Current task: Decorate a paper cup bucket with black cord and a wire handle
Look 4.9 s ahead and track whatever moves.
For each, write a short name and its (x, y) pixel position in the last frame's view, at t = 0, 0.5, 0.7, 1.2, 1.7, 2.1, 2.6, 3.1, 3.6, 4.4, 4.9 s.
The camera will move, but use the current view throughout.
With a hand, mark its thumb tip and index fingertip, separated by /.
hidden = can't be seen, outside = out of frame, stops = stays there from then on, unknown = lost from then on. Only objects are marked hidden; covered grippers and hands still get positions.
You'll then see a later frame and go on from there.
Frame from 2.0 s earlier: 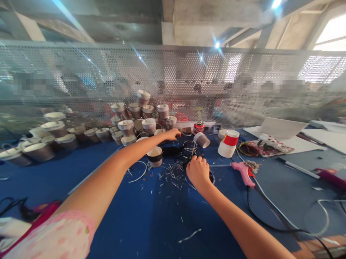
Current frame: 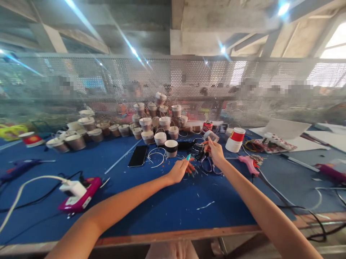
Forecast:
black cord: (199, 156) (199, 156) (199, 156) (199, 156) (199, 156) (200, 154) (196, 150) (193, 147) (184, 146) (189, 148) (180, 143)
scissors with dark blue handles: (210, 165) (210, 165) (210, 165) (210, 165) (206, 155) (208, 152) (209, 150) (211, 156) (210, 156) stops
left hand: (189, 160)/(195, 161) (172, 150)/(164, 138) (175, 150)/(161, 138) (174, 152)/(176, 142) (196, 156)/(195, 143) (195, 160)/(198, 150) (186, 139)/(189, 136) (170, 116)/(171, 110) (184, 133)/(187, 129) (181, 135)/(185, 134) (179, 129)/(180, 122)
right hand: (208, 137)/(203, 145) (211, 141)/(209, 146) (220, 144)/(219, 146) (211, 153)/(218, 149) (209, 157)/(214, 151) (210, 154)/(215, 147) (213, 148)/(217, 142) (212, 153)/(216, 147) (186, 153)/(187, 142) unknown

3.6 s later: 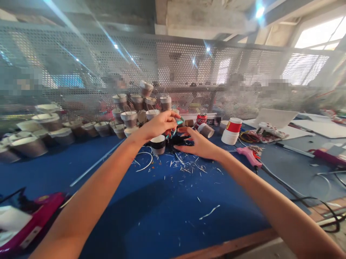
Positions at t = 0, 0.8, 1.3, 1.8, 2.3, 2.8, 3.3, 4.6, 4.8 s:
black cord: (177, 141) (184, 140) (174, 133) (193, 146) (193, 147) (192, 147) hidden (192, 151) (192, 151)
left hand: (176, 124)/(179, 119) (173, 126)/(177, 124) (170, 118)/(171, 110) (159, 114)/(161, 116) (181, 133)/(177, 123) (176, 132)/(175, 140) (158, 121)/(163, 122) (169, 123)/(171, 118) (173, 136)/(171, 110)

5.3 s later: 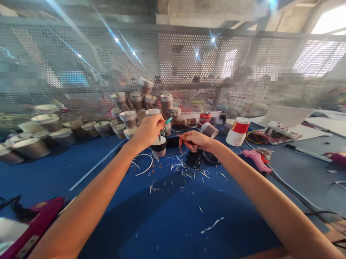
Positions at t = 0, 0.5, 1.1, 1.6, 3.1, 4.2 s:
black cord: (194, 158) (194, 157) (194, 156) stops
left hand: (165, 123)/(165, 128) (169, 132)/(172, 129) (174, 134)/(177, 133) (166, 157)/(165, 158) (172, 145)/(171, 148) (181, 145)/(184, 133)
right hand: (179, 136)/(181, 145) (180, 137)/(184, 147) (182, 131)/(187, 141) (187, 126)/(193, 136) (195, 127)/(199, 135) (178, 140)/(183, 146)

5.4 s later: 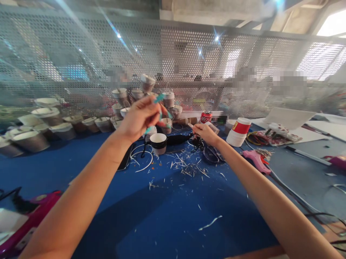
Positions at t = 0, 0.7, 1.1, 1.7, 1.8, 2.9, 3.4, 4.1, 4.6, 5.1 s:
black cord: (192, 140) (190, 137) (189, 135) (192, 142) (193, 142) (179, 129) (175, 127) (186, 147) (185, 152) (187, 148)
left hand: (162, 108)/(158, 114) (169, 113)/(166, 114) (127, 85)/(127, 90) (181, 133)/(180, 135) (179, 129)/(177, 131) (153, 103)/(150, 104) (124, 78)/(129, 100) (182, 134)/(176, 138) (189, 147)/(185, 149) (186, 139)/(183, 143)
right hand: (189, 127)/(194, 134) (188, 125)/(191, 133) (189, 129)/(195, 136) (183, 127)/(189, 134) (185, 126)/(190, 133) (200, 121)/(200, 130) (208, 127)/(208, 130) (197, 125)/(197, 132) (182, 131)/(189, 138) (185, 129)/(191, 135)

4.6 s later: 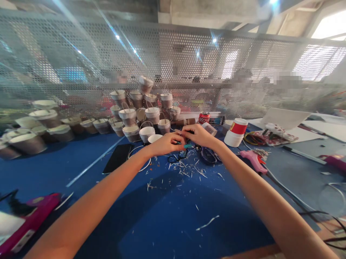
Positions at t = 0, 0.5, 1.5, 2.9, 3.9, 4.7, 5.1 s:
black cord: (183, 153) (185, 148) (173, 163) (177, 152) (149, 153) (163, 141) (161, 144)
left hand: (187, 148)/(183, 150) (183, 140)/(180, 144) (169, 155)/(165, 157) (177, 134)/(173, 136) (144, 115)/(138, 120) (139, 101)/(136, 108) (142, 105)/(141, 109)
right hand: (180, 132)/(186, 139) (182, 130)/(188, 136) (190, 125)/(195, 132) (180, 135)/(183, 137) (197, 126)/(199, 135) (186, 138)/(190, 138) (196, 139)/(185, 126)

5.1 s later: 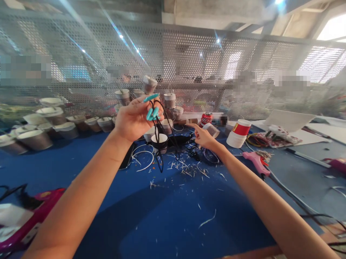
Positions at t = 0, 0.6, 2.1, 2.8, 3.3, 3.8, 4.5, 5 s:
black cord: (164, 142) (167, 141) (164, 168) (171, 167) (173, 165) (161, 154) (176, 171) (175, 171)
left hand: (150, 104)/(149, 108) (159, 103)/(159, 113) unknown
right hand: (198, 139)/(188, 126) (186, 134)/(178, 129) (192, 131)/(191, 136) (185, 137)/(185, 140) (187, 135)/(187, 138) (194, 136)/(193, 136) (189, 136)/(186, 134) (188, 137)/(186, 138)

